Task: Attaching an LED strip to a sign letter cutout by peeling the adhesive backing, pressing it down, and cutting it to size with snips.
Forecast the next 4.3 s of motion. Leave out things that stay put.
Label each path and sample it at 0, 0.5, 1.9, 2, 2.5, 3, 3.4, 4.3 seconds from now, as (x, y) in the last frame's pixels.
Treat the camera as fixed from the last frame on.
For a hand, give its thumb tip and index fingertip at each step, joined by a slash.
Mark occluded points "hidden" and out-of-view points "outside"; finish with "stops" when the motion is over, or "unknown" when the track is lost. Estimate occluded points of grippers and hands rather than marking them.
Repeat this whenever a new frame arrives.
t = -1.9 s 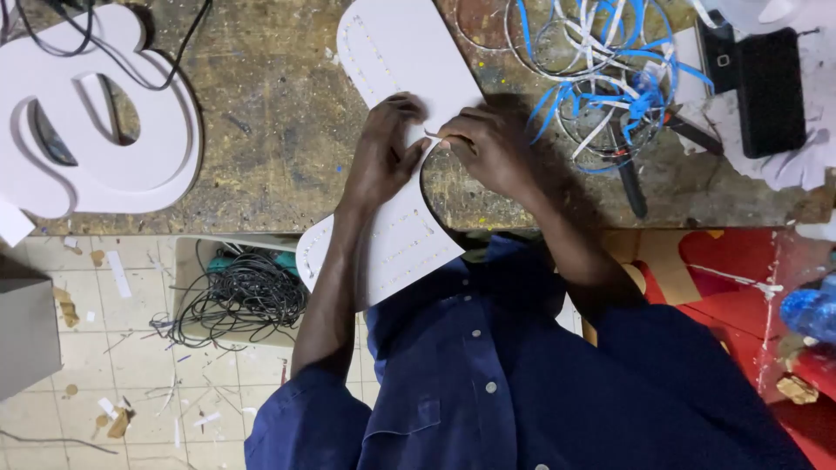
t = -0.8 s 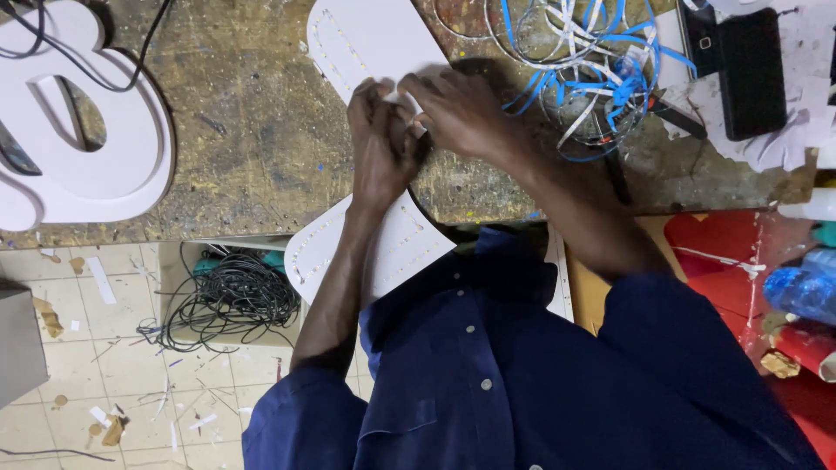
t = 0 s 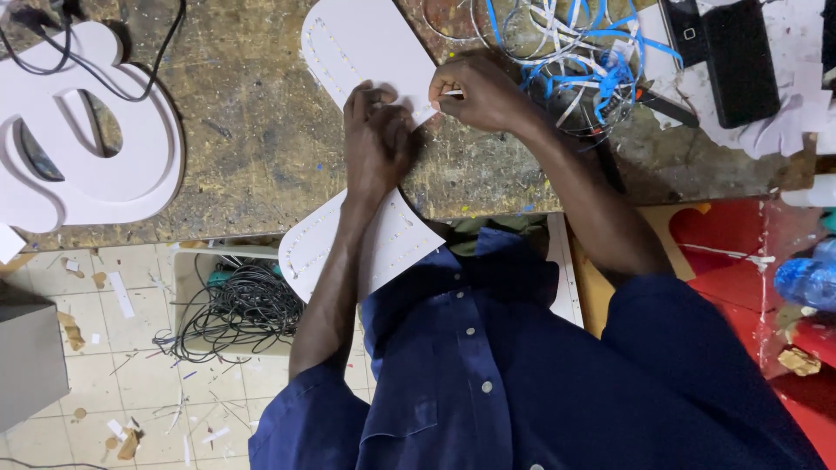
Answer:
white two-lobed letter cutout: (374, 163) (373, 160) (328, 151) (330, 151) (333, 149) stops
LED strip with blue backing: (564, 59) (566, 62) (557, 59) (559, 59) (553, 54) (552, 53) (555, 53) (557, 26)
left hand: (405, 124)/(409, 113) (411, 125)/(411, 111) (395, 162)/(394, 146) (397, 158)/(399, 149) (405, 154)/(395, 149) (401, 145)/(392, 142) (402, 151)/(393, 143) (404, 148)/(404, 126)
right hand: (440, 102)/(432, 99) (434, 101)/(434, 101) (410, 141)/(404, 143) (410, 139)/(404, 141) (409, 132)/(391, 119) (409, 135)/(409, 131) (407, 131)/(406, 126) (419, 90)/(422, 87)

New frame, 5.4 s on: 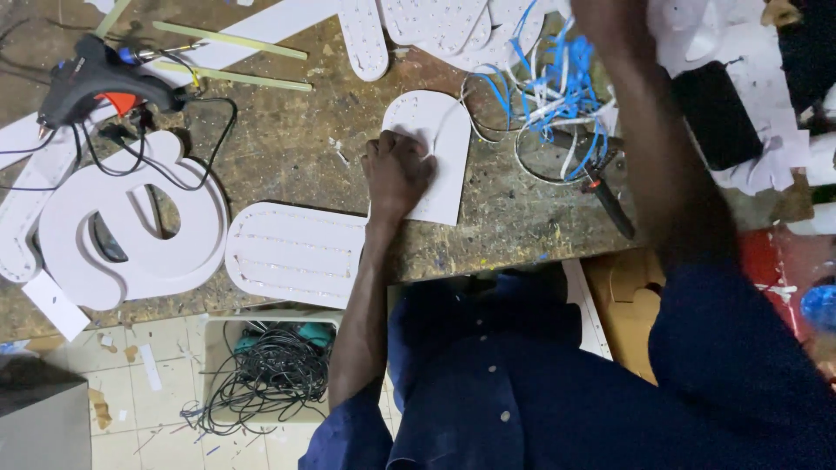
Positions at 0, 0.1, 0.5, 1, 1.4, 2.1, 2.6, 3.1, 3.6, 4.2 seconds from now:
LED strip with blue backing: (549, 91) (536, 106) (543, 96) (548, 99) (548, 94) (558, 87) (558, 91) stops
left hand: (434, 160)/(422, 154) (433, 156)/(421, 153) (429, 156)/(418, 150) (430, 158)/(432, 143) (430, 155)/(433, 138) (437, 116)/(444, 99) (444, 90)/(438, 89) (437, 93)/(441, 84) (439, 94)/(437, 87) (435, 94)/(450, 81)

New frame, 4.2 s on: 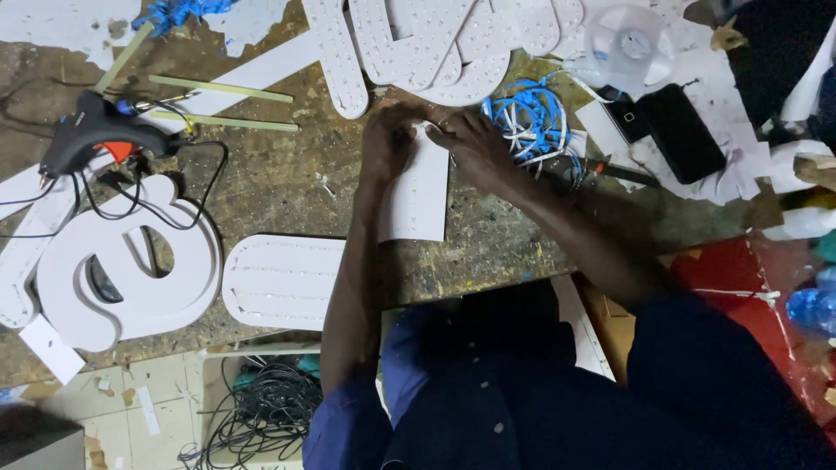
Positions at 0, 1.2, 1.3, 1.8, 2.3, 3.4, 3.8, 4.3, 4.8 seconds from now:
white two-lobed letter cutout: (363, 232) (366, 234) (366, 238) (370, 259) (372, 256) (379, 260) (377, 258) (364, 267) (366, 270)
LED strip with blue backing: (528, 121) (537, 123) (537, 124) (518, 129) (524, 127) (522, 123) (517, 136) (501, 140) (500, 142)
left hand: (416, 127)/(430, 115) (432, 133)/(432, 116) (418, 128)/(418, 116) (381, 142)/(386, 128) (386, 142)/(387, 134) (329, 139)/(319, 137) (296, 151)/(287, 152) (313, 156)/(317, 154) (317, 160)/(321, 149)
right hand: (458, 154)/(436, 138) (451, 133)/(442, 121) (445, 138)/(441, 130) (405, 150)/(394, 144) (407, 152)/(395, 149) (456, 146)/(451, 144) (399, 174)/(380, 145) (369, 160)/(355, 157) (368, 181)/(347, 177)

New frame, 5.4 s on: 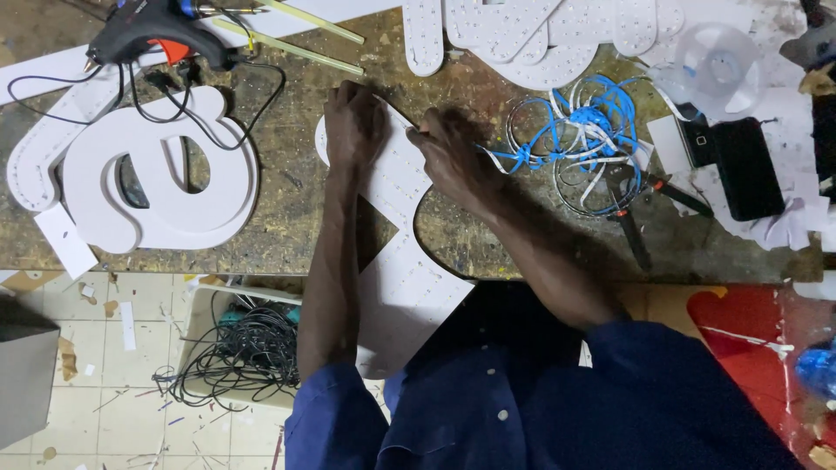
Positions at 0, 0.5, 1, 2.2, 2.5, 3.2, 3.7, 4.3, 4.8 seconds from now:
white two-lobed letter cutout: (402, 232) (404, 233) (403, 235) (414, 207) (421, 206) (421, 207) (415, 217) (416, 214) (413, 221)
LED strip with blue backing: (575, 133) (580, 132) (579, 133) (621, 128) (621, 133) (604, 132) (584, 136) (573, 128) (566, 138)
black and orange snips: (632, 196) (632, 196) (632, 196) (632, 196) (632, 196) (627, 196) (561, 196) (492, 144) (449, 216)
left hand: (379, 107)/(381, 89) (379, 107)/(379, 90) (378, 107)/(380, 88) (417, 131)/(423, 118) (449, 137)/(453, 119) (572, 139)/(583, 122) (394, 140)/(429, 113) (391, 148)/(394, 134) (387, 156)/(376, 148)
right hand: (438, 142)/(414, 139) (437, 144)/(411, 139) (470, 179)/(439, 165) (511, 151)/(511, 128) (610, 214)/(659, 153) (632, 236)/(670, 187) (593, 229)/(556, 199) (484, 179)/(480, 149) (438, 243)/(446, 195)

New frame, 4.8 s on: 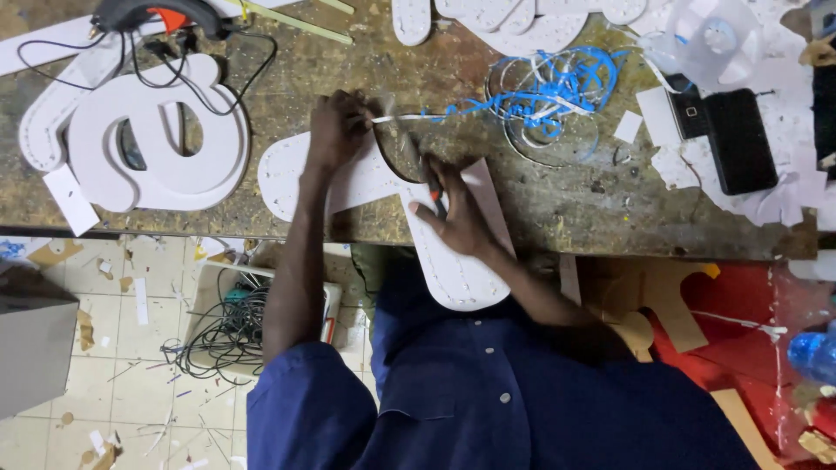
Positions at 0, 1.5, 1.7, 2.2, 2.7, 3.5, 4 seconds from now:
white two-lobed letter cutout: (398, 189) (430, 163) stops
LED strip with blue backing: (542, 98) (526, 86) (517, 87) (511, 89) (511, 87) (502, 90) (499, 96)
black and orange snips: (428, 180) (442, 129) (447, 130) (445, 127) (440, 134) (430, 138) (431, 138)
left hand: (373, 124)/(363, 116) (365, 113)/(371, 100) (362, 116)/(367, 108) (365, 114)/(369, 101) (365, 117)/(384, 109) (362, 112)/(388, 100) (364, 114)/(387, 99)
right hand: (412, 202)/(421, 155) (439, 150)/(469, 152) (440, 150)/(468, 148) (441, 149)/(475, 156) (436, 155)/(472, 157) (420, 162)/(453, 160) (418, 162)/(448, 163)

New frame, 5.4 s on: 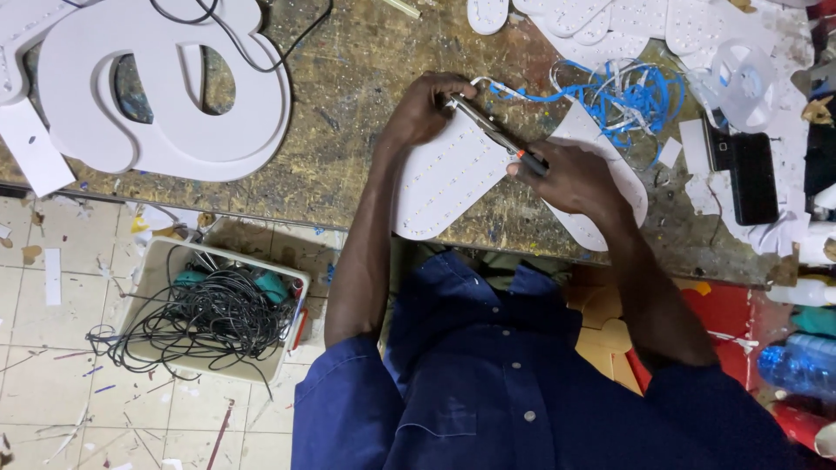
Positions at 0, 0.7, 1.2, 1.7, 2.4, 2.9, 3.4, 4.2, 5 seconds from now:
white two-lobed letter cutout: (512, 163) (513, 166) (513, 166) (523, 164) (525, 160) (521, 161) (531, 160) (525, 161) (519, 161)
LED strip with blue backing: (614, 98) (613, 97) (616, 98) (624, 100) (632, 93) (632, 94) (643, 95) (635, 96) (629, 94)
black and orange snips: (504, 138) (505, 140) (505, 139) (521, 136) (542, 132) (540, 131) (545, 130) (544, 133) (538, 133)
left hand: (447, 110)/(479, 96) (449, 112)/(480, 96) (451, 112)/(481, 96) (458, 97)/(480, 69) (457, 112)/(477, 71) (456, 106)/(485, 67) (459, 105)/(477, 74) (457, 103)/(477, 98) (458, 99)/(480, 92)
right hand: (511, 167)/(528, 168) (511, 168)/(526, 156) (512, 168)/(527, 159) (527, 165)/(536, 153) (545, 165)/(557, 136) stops

